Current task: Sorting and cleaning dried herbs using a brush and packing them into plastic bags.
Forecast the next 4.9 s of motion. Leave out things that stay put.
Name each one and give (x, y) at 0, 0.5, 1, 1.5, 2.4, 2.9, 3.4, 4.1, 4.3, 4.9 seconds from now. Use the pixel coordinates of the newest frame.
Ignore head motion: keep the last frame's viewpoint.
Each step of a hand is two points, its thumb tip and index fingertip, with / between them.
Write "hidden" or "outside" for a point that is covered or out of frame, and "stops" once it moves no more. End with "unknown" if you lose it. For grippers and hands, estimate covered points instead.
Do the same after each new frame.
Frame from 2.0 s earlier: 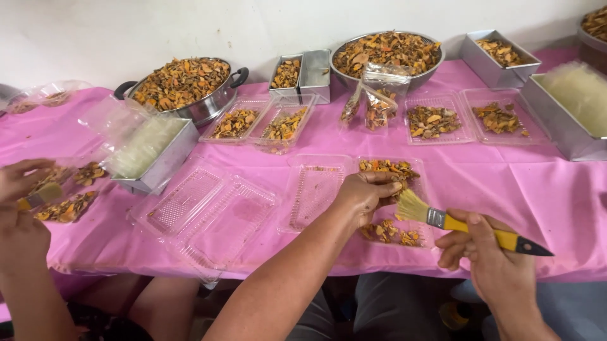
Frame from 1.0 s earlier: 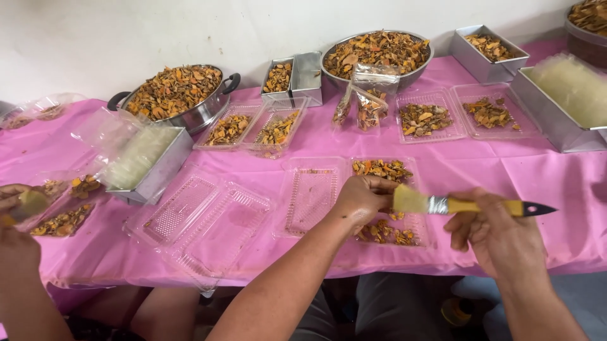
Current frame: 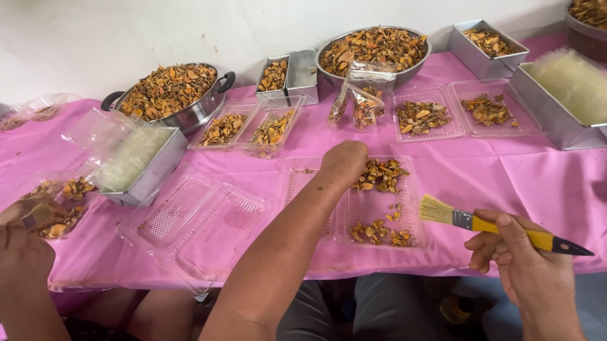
yellow-handled paintbrush: (493, 227) (475, 225) (462, 226) (455, 227) (454, 229) (453, 230) (452, 230) (453, 231) (451, 230) (448, 230)
left hand: (348, 170)/(356, 173) (380, 218)/(388, 218) (383, 238)/(396, 218) (383, 236)/(386, 242) (358, 227)/(359, 232) (369, 215)/(388, 228) (366, 231)/(393, 239) (371, 226)/(376, 228) (376, 214)/(399, 212) (398, 232)/(394, 247)
right hand: (502, 217)/(477, 214) (477, 221)/(460, 212) (453, 225)/(444, 212) (451, 226)/(440, 213) (447, 228)/(436, 214) (445, 228)/(435, 214) (446, 228)/(435, 215) (447, 229)/(438, 217) (445, 229)/(437, 215) (443, 228)/(433, 216)

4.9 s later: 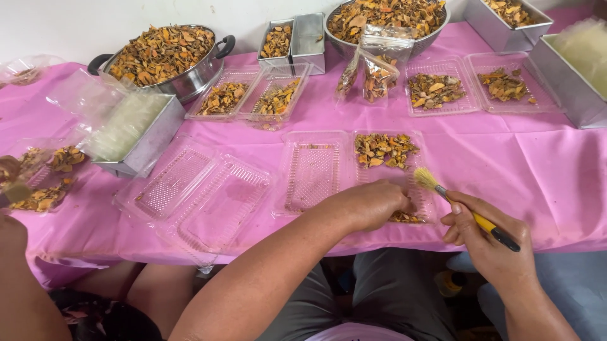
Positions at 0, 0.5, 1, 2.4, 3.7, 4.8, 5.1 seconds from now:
yellow-handled paintbrush: (465, 209) (464, 209) (495, 209) (490, 212) (461, 219) (440, 219) (444, 216)
clear plastic clamshell container with dried herbs: (351, 175) (351, 175) (351, 175) (351, 175) (345, 187) (349, 183) (349, 181)
handful of dried herb slices: hidden (391, 207) (400, 181) (390, 134) hidden hidden hidden
left hand: (413, 211)/(407, 226) (389, 203)/(394, 197) (406, 186)/(409, 181) (388, 135)/(398, 133) (375, 216)/(379, 228) (376, 206)/(392, 209) (395, 217)/(397, 224)
right hand: (460, 207)/(449, 195) (459, 209)/(449, 195) (505, 202)/(481, 192) (500, 202)/(475, 198) (454, 218)/(443, 203) (424, 232)/(422, 221) (423, 237)/(425, 216)

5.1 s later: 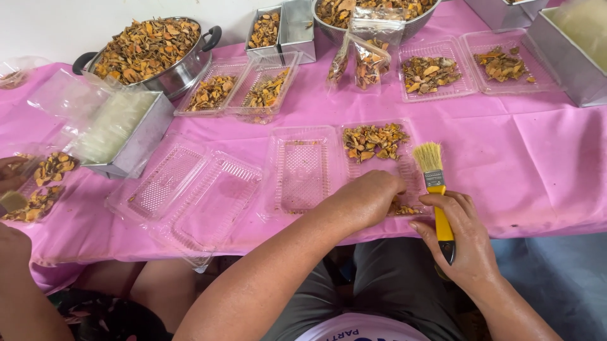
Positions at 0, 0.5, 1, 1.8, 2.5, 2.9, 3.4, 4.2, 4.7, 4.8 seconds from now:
yellow-handled paintbrush: (438, 202) (436, 203) (435, 205) (434, 203) (434, 203) (432, 203) (432, 203) (435, 202) (483, 190) (470, 181)
handful of dried herb slices: hidden hidden hidden hidden hidden hidden (395, 198) (398, 195) (381, 170) (382, 169)
left hand: (389, 205)/(392, 212) (406, 220)/(412, 224) (398, 216)/(407, 220) (393, 203)/(385, 207) (380, 203)/(374, 210) (375, 208)/(374, 215) (381, 208)/(383, 215) (383, 199)/(383, 206) (385, 171)/(387, 158) (387, 166)/(386, 156)
right hand: (417, 224)/(419, 203) (416, 223)/(419, 206) (417, 220)/(417, 204) (419, 219)/(417, 203) (420, 219)/(417, 202) (418, 219)/(416, 203) (418, 220)/(415, 203) (421, 221)/(416, 204) (496, 184)/(467, 174) (482, 174)/(453, 168)

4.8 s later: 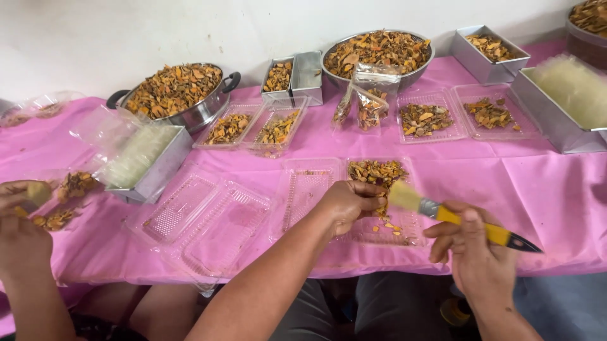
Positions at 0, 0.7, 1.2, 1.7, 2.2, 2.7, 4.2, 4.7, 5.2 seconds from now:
yellow-handled paintbrush: (459, 218) (463, 205) (444, 219) (487, 231) (476, 230) (423, 219) (421, 238) stops
handful of dried herb slices: (381, 205) (376, 201) (377, 199) (376, 162) hidden hidden hidden hidden hidden
left hand: (386, 202)/(386, 192) (376, 200)/(376, 188) (378, 203)/(382, 190) (372, 162)/(382, 166) (356, 174)/(374, 177) (365, 257)/(380, 251) (373, 238)/(377, 243) (385, 239)/(383, 247) (376, 244)/(375, 248)
right hand: (469, 212)/(444, 206) (473, 189)/(447, 196) (450, 204)/(427, 210) (494, 221)/(470, 219) (478, 223)/(458, 218) (414, 221)/(401, 209) (413, 260)/(407, 237) stops

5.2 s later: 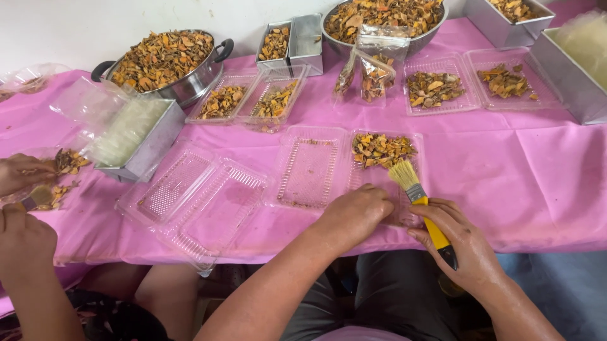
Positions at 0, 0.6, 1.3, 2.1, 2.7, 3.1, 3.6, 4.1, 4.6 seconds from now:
yellow-handled paintbrush: (424, 212) (422, 211) (423, 213) (463, 208) (482, 208) (472, 212) (435, 216) stops
left hand: (378, 221)/(377, 224) (366, 216)/(359, 222) (362, 207)/(361, 212) (378, 164)/(381, 155) (362, 147)/(369, 145) (374, 200)/(368, 187) (375, 217)/(368, 224) (392, 222)/(400, 227) (401, 222)/(404, 224)
right hand: (415, 234)/(410, 212) (413, 233)/(408, 212) (413, 235)/(408, 214) (454, 217)/(440, 206) (472, 216)/(463, 204) (463, 221)/(452, 209) (428, 235)/(419, 214) (424, 237)/(413, 213) (428, 233)/(418, 211)

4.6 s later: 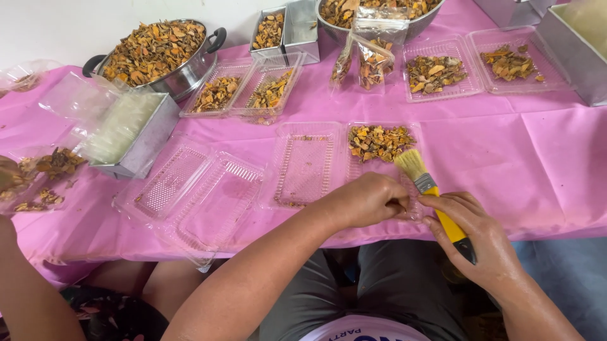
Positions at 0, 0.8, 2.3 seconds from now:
yellow-handled paintbrush: (436, 204) (458, 217) (469, 194)
clear plastic clamshell container with dried herbs: (343, 170) (345, 170) (395, 186)
left hand: (401, 212)/(405, 214) (380, 114)/(384, 122) (357, 248)/(330, 191)
right hand: (429, 223)/(418, 200) (452, 230)/(438, 217) (456, 219)/(451, 193)

